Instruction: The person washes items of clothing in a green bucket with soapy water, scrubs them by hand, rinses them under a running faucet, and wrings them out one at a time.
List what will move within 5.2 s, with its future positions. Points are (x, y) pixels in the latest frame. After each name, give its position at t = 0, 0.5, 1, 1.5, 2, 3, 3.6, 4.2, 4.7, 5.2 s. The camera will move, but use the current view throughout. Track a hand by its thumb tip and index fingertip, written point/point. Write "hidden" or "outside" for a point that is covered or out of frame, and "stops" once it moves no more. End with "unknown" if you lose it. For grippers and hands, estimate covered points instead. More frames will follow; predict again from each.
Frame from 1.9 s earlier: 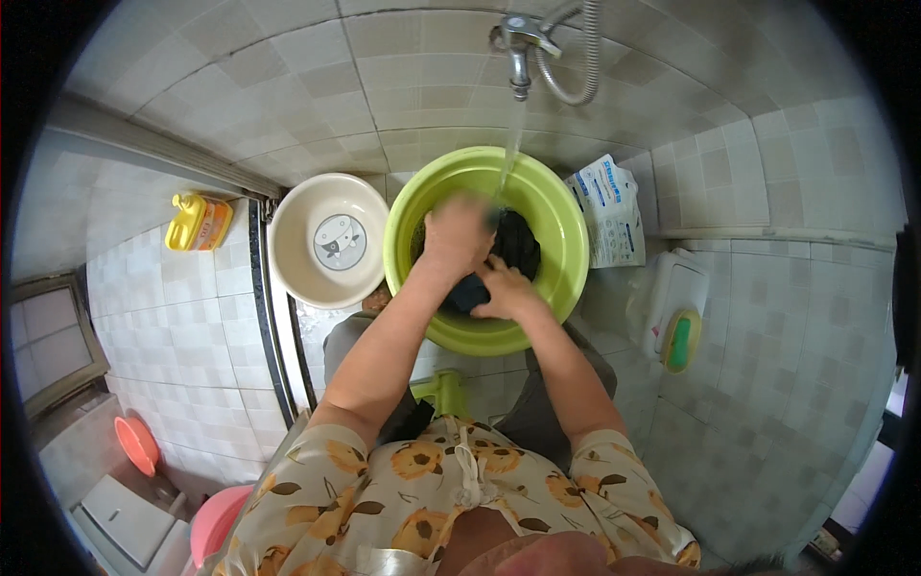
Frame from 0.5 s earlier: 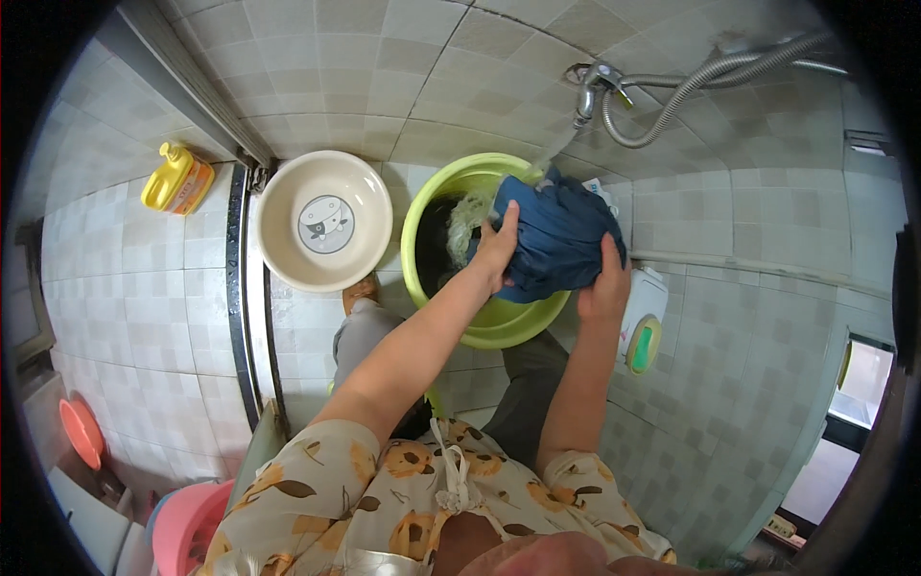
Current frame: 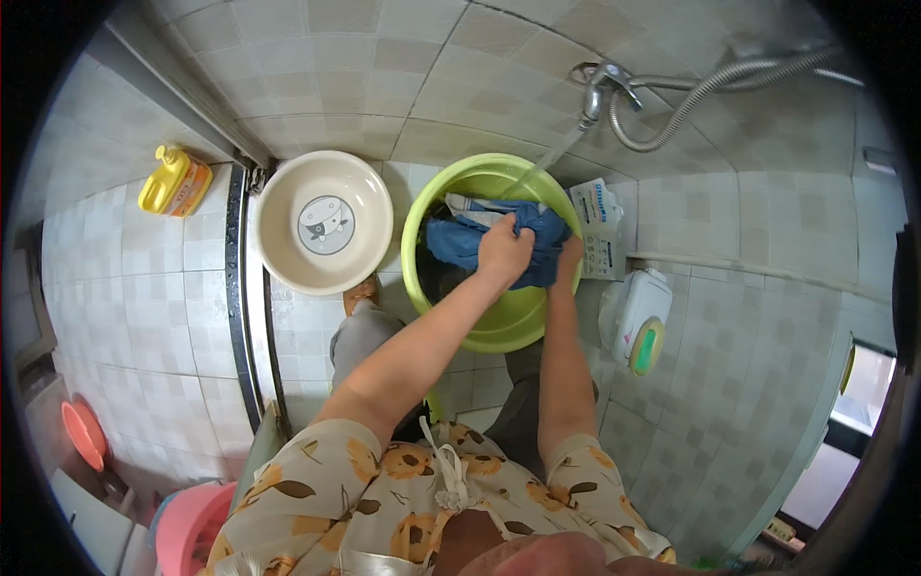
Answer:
blue garment: (504, 240) (457, 209) (466, 224) (490, 210) (482, 207) (530, 230) stops
pale green underwear with mauve waistband: (475, 213) (475, 213) (475, 213) (475, 213) hidden hidden (475, 207) (511, 206) (500, 202) (504, 177)
left hand: (529, 227)/(519, 216) (541, 251)/(527, 216) (547, 260)/(536, 232) (548, 266)/(538, 255) (553, 278)/(539, 263) (549, 275)/(536, 266) (542, 231)/(537, 221) (479, 194)/(460, 185) (465, 171)/(455, 175) (482, 178)/(481, 188)
right hand: (561, 223)/(557, 222) (485, 226)/(505, 210) (484, 252)/(494, 250) (545, 261)/(554, 259) (463, 264)/(484, 251) (462, 246)/(466, 242) (533, 208)/(536, 217) (532, 218)/(533, 219) (532, 197)/(529, 201) (514, 172)/(513, 169)

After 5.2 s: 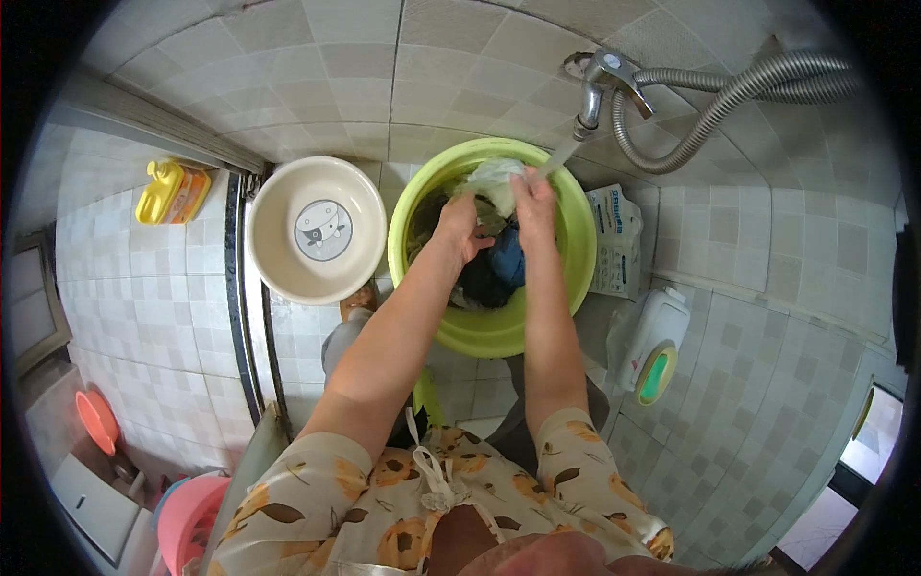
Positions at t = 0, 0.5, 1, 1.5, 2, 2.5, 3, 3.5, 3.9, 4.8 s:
pale green underwear with mauve waistband: (491, 192) (498, 220) (487, 233) (474, 233) (489, 237) (516, 268) (483, 282) (519, 204) (465, 237) (475, 212)
left hand: (475, 187)/(477, 196) (494, 196)/(502, 206) (456, 174)/(476, 183) (481, 189)/(492, 185) (519, 218)/(532, 207) (525, 218)/(523, 225) (494, 178)/(480, 168) (490, 190)/(479, 185) (459, 191)/(461, 197) (498, 244)/(517, 229)
right hand: (512, 179)/(513, 175) (513, 202)/(513, 214) (516, 269)/(511, 264) (488, 257)/(485, 254) (544, 264)/(549, 248) (590, 276)/(584, 265) (532, 312)/(535, 299) (554, 192)/(540, 186) (470, 241)/(475, 242) (524, 219)/(511, 216)

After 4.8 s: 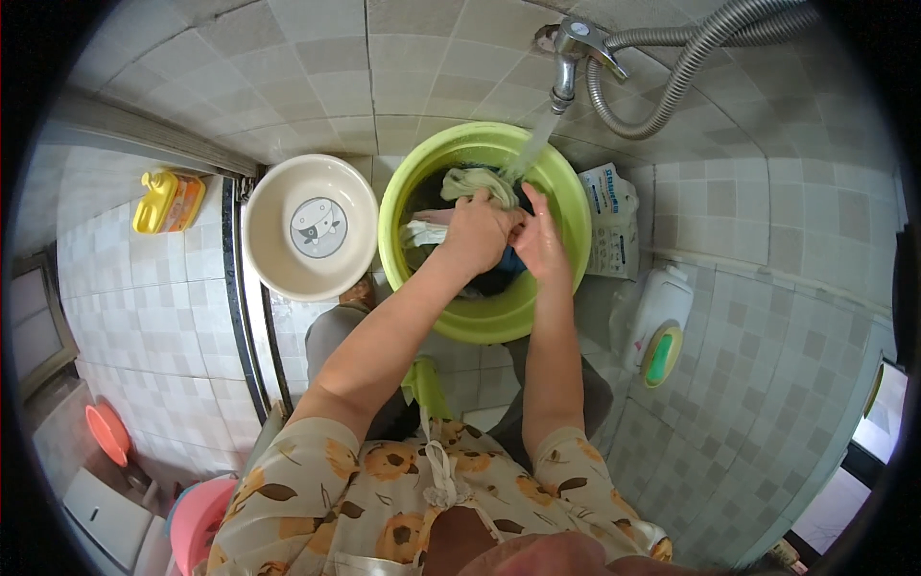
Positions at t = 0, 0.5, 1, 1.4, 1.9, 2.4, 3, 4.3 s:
pale green underwear with mauve waistband: (468, 197) (486, 182) (506, 220) (495, 184) (487, 199) (523, 208) (474, 198) (507, 216)
left hand: (494, 229)/(513, 213) (476, 177)/(475, 177) (504, 204)/(504, 205) (492, 207)/(504, 196) (452, 175)/(447, 181) (497, 186)/(505, 186) (482, 174)/(486, 174) (473, 184)/(463, 150)
right hand: (520, 203)/(508, 201) (528, 178)/(520, 171) (530, 192)/(523, 197) (512, 208)/(510, 197) (503, 198)/(503, 187) (548, 205)/(539, 212) (520, 208)/(508, 200) (564, 232)/(566, 224)

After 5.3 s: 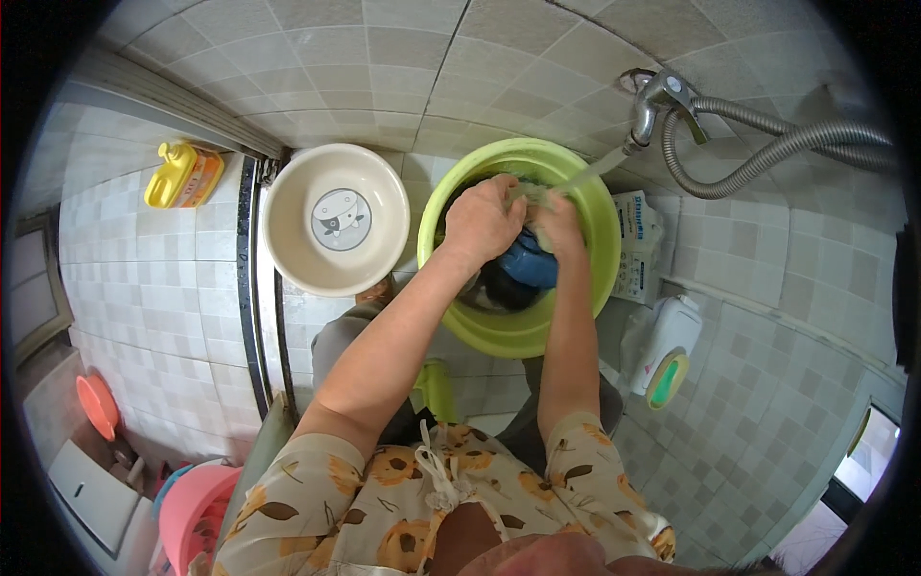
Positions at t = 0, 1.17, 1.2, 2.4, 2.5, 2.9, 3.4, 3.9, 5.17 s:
pale green underwear with mauve waistband: (525, 202) (537, 192) (540, 191) (534, 227) (530, 221) (475, 208) (512, 227) (523, 216) (529, 218)
left hand: (523, 201)/(512, 179) (550, 219)/(552, 212) (550, 219)/(552, 211) (551, 244)/(545, 236) (547, 254)/(538, 228) (542, 268)/(528, 258) (501, 196)/(482, 195) (525, 216)/(517, 208) (529, 226)/(530, 214)
right hand: (531, 205)/(532, 197) (552, 233)/(557, 214) (542, 237)/(548, 216) (579, 219)/(573, 243) (575, 213)/(569, 241) (472, 225)/(477, 222) (535, 213)/(527, 201) (565, 206)/(558, 223) (550, 209)/(555, 210)

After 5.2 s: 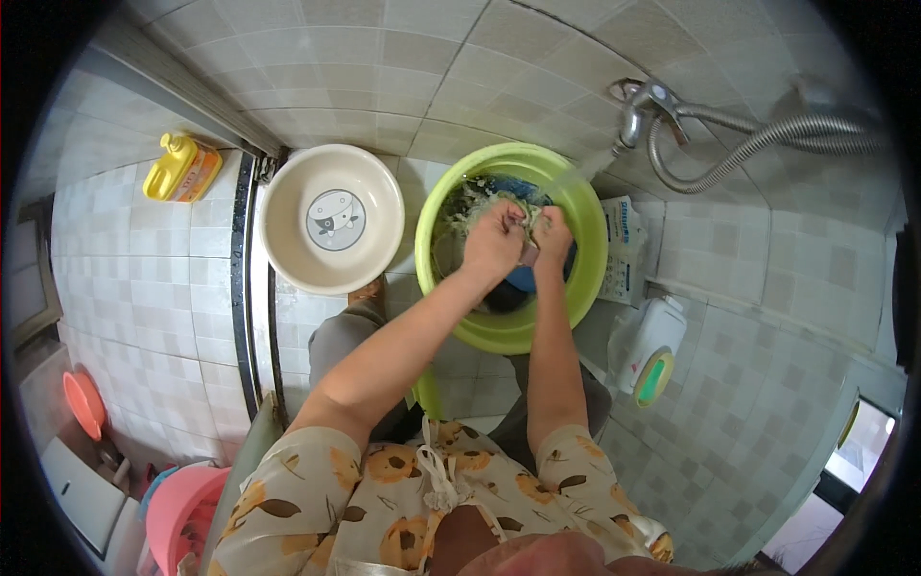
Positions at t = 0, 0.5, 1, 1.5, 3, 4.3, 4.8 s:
pale green underwear with mauve waistband: (518, 219) (478, 215) (560, 253) (557, 270) (329, 209) stops
gray underwear: (447, 257) (447, 257) (447, 257) (447, 257) (466, 303) (591, 257) (465, 240)
left hand: (518, 227)/(518, 216) (530, 239)/(516, 210) (541, 222)/(546, 225) (548, 244)/(529, 250) (497, 246)/(478, 223) (489, 242)/(485, 225) (528, 254)/(537, 233)
right hand: (537, 212)/(541, 214) (475, 213)/(482, 204) (576, 276)/(590, 247) (572, 243)/(562, 240) (465, 271)/(467, 261) (665, 256)/(648, 258) (504, 250)/(520, 216)

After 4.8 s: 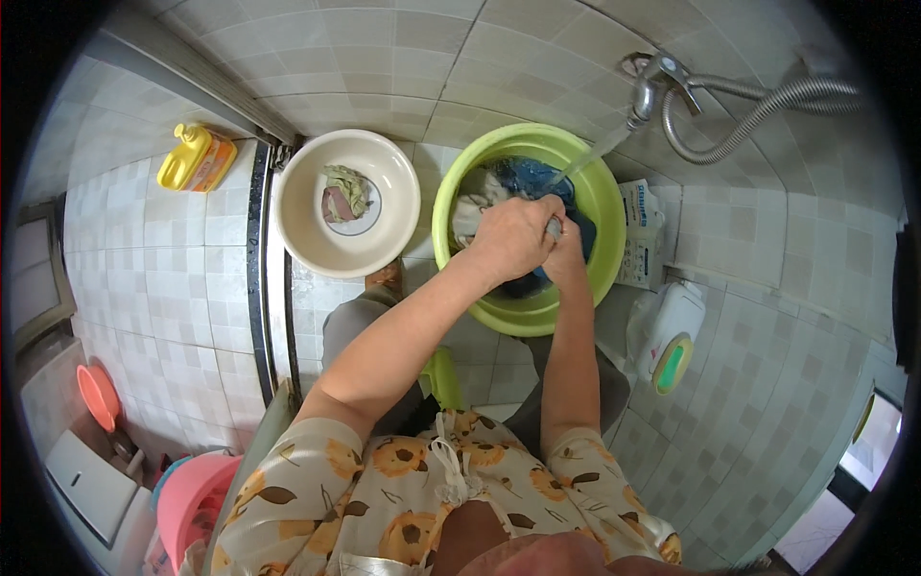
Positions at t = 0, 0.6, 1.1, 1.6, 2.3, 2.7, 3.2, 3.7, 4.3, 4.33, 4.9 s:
gray underwear: (481, 213) (537, 221) (591, 232) (530, 212) (590, 246) (608, 246) (556, 237) (566, 231) (357, 231) stops
left hand: (545, 229)/(553, 208) (518, 204)/(510, 193) (531, 231)/(530, 194) (587, 261)/(588, 223) (567, 216)/(578, 217) (612, 248)/(583, 222) (567, 265)/(540, 242) (543, 263)/(542, 220) (407, 200)/(400, 179) (420, 195)/(414, 176) (509, 226)/(500, 217)
right hand: (520, 227)/(535, 193) (462, 222)/(477, 196) (626, 248)/(632, 219) (570, 246)/(583, 219) (635, 235)/(609, 219) (628, 217)/(609, 208) (547, 216)/(544, 224) (575, 204)/(558, 194) (558, 236)/(550, 231) (559, 237)/(552, 231) (661, 174)/(679, 146)

